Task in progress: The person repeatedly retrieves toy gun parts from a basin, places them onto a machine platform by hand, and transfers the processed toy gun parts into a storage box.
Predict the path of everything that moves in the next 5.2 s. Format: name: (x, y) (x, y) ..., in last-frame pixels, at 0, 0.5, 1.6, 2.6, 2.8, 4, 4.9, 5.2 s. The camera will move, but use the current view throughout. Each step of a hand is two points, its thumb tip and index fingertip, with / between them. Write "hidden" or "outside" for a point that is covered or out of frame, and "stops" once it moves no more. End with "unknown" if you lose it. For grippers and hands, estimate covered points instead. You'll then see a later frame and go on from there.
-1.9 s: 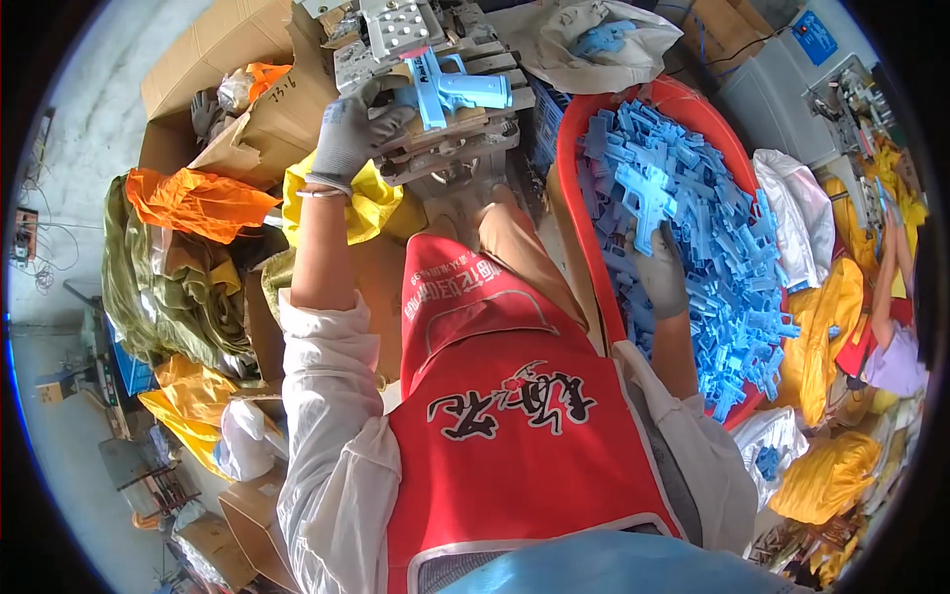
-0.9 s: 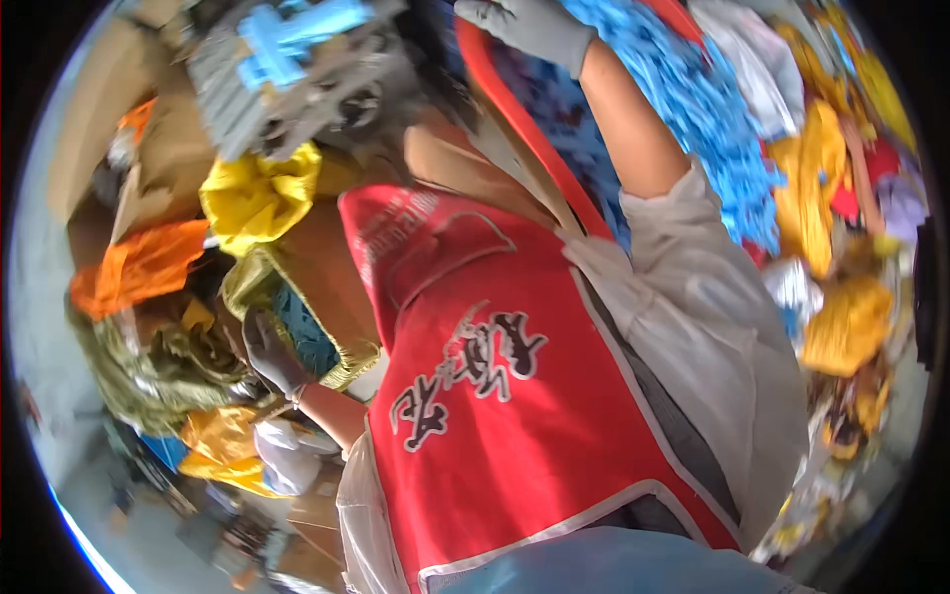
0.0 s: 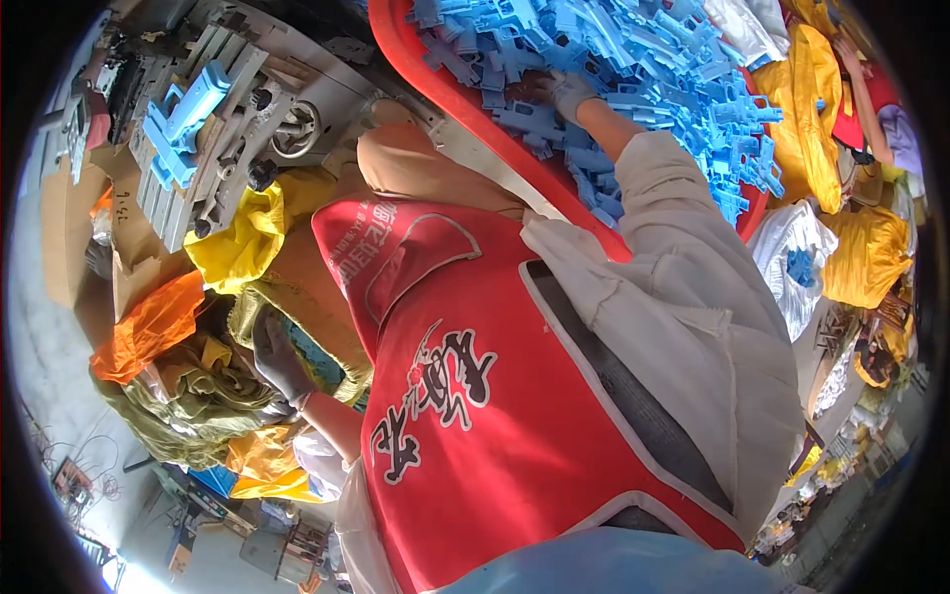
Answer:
blue toy gun part: (183, 123) (183, 123) (148, 149) hidden hidden hidden hidden hidden
blue toy gun part: hidden hidden outside (188, 110) (188, 110) (188, 110) (209, 321) (273, 332)
left hand: (268, 321)/(265, 308) (257, 285)/(252, 272) (163, 188)/(142, 178) (271, 356)/(268, 350) (259, 319)/(259, 312) (199, 265)/(189, 251) (229, 345)/(218, 343) (271, 363)/(261, 361)
right hand: (558, 100)/(537, 84) (571, 127)/(570, 115) (501, 3)/outside (509, 47)/(512, 32) (558, 109)/(560, 101) (586, 112)/(574, 95) (242, 76)/(199, 75) (252, 57)/(218, 34)

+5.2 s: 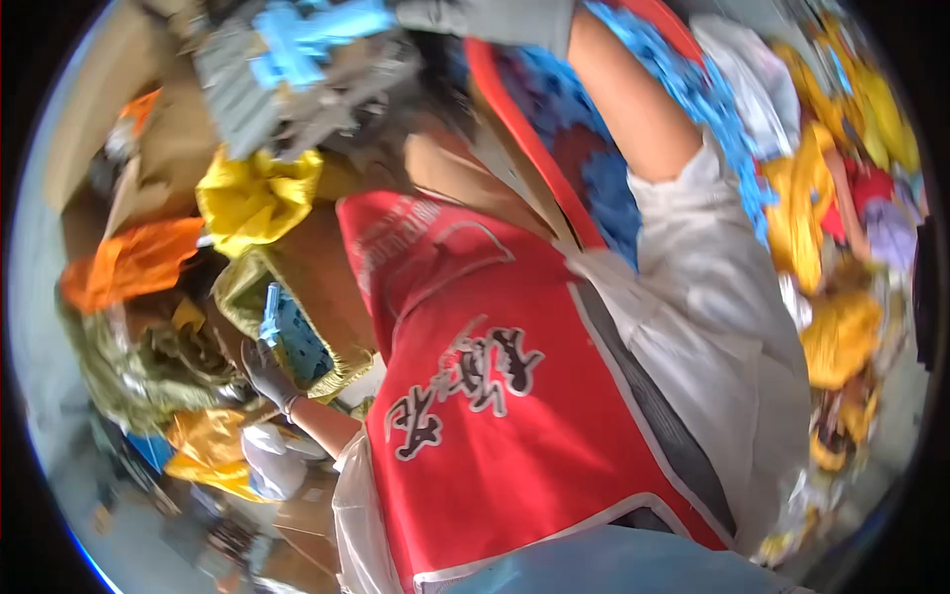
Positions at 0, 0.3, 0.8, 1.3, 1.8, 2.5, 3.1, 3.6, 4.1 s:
blue toy gun part: (309, 33) (310, 41) (310, 41) (310, 41) (310, 41) (243, 319) hidden hidden hidden
blue toy gun part: hidden hidden hidden hidden (572, 66) (320, 41) (265, 57) stops
left hand: (261, 346)/(248, 342) (270, 303)/(263, 294) (283, 268)/(277, 258) (259, 257)/(253, 247) (270, 93)/(254, 65) (244, 348)/(233, 344) (275, 261)/(269, 252) (281, 257)/(275, 246) (294, 244)/(290, 232)
right hand: (406, 17)/outside (611, 136)/(608, 124) (590, 176)/(592, 168) (610, 169)/(602, 167) (596, 99)/(580, 82) (359, 38)/(321, 20) (624, 160)/(633, 148) (607, 166)/(609, 157) (604, 158)/(603, 137)

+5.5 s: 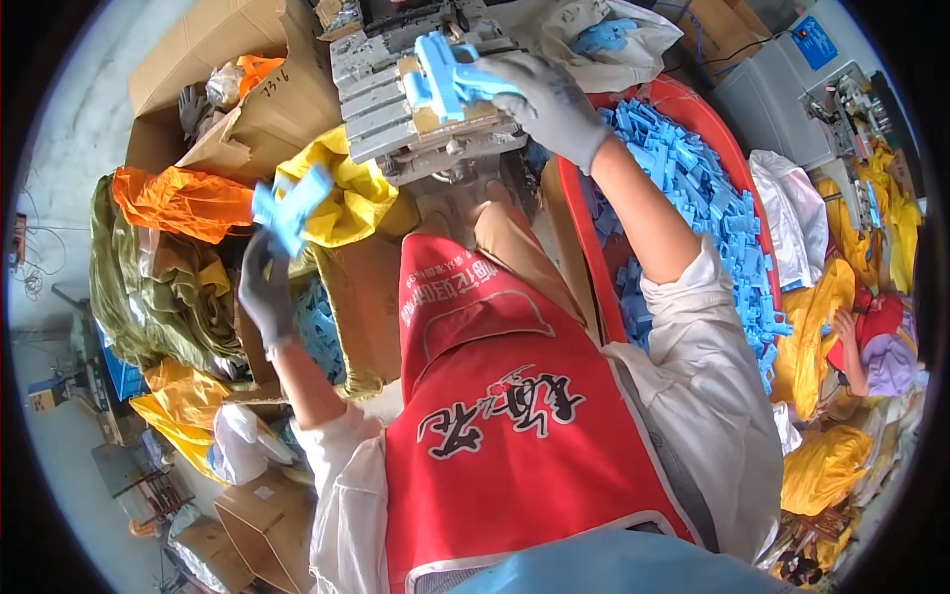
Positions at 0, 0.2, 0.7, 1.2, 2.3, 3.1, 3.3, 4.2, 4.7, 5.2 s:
blue toy gun part: (291, 208) (278, 292) hidden hidden hidden hidden hidden hidden hidden hidden
blue toy gun part: (456, 79) (456, 90) (455, 88) (455, 88) (455, 88) (284, 208) (298, 205) (354, 194) stops
blue toy gun part: hidden hidden hidden hidden (663, 248) (457, 79) (454, 87) stops
blue toy gun part: hidden hidden hidden hidden hidden hidden hidden hidden (656, 263) (668, 228)
left hand: (283, 243)/(269, 226) (281, 322)/(269, 312) (314, 275)/(310, 262) (326, 278)/(323, 265) (411, 109)/(404, 84) (275, 249)/(264, 239) (289, 242)/(281, 234) (339, 256)/(339, 249) (324, 226)/(322, 213) (406, 113)/(398, 85)
right hand: (505, 96)/(488, 64) (511, 106)/(490, 73) (660, 263)/(668, 249) (709, 272)/(709, 250) (691, 240)/(690, 233) (497, 82)/(494, 71) (496, 83)/(499, 57) (676, 240)/(682, 220) (676, 264)/(668, 247) (690, 238)/(693, 217)

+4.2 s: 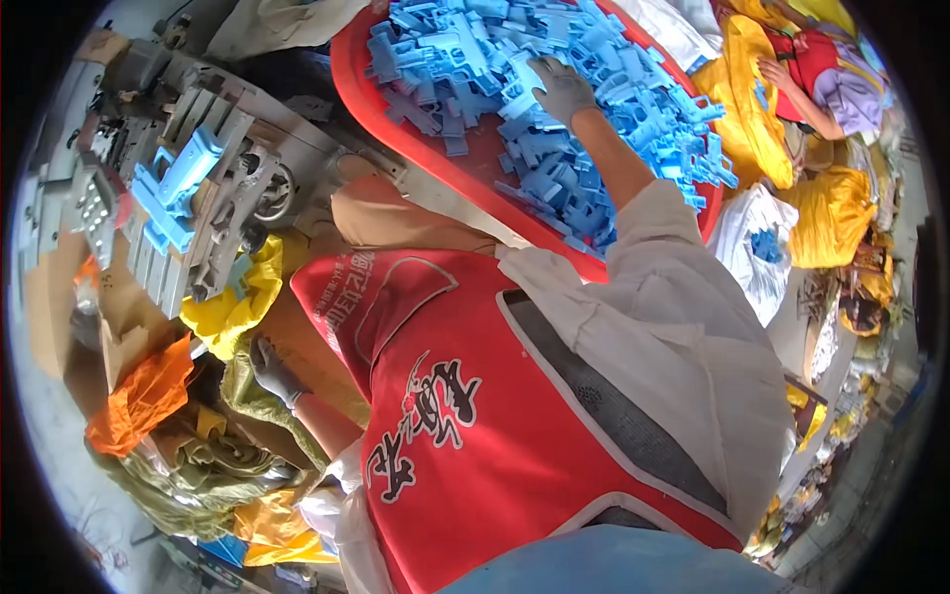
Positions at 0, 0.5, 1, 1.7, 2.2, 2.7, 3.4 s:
blue toy gun part: (175, 186) (175, 186) (175, 186) (175, 346) (275, 418) hidden hidden
blue toy gun part: hidden (533, 125) (506, 93) (183, 180) stops
blue toy gun part: hidden hidden hidden hidden hidden (524, 86) (441, 46)
left hand: (261, 344)/(258, 337) (220, 351)/(211, 342) (173, 240)/(152, 223) (200, 377)/(186, 374) (271, 447)/(265, 448) (257, 394)/(251, 387) (269, 373)/(262, 365)
right hand: (537, 89)/(530, 66) (555, 111)/(535, 100) (540, 86)/(529, 62) (209, 156)/(191, 147) (481, 71)/(479, 56) (532, 109)/(542, 83) (445, 78)/(438, 69)

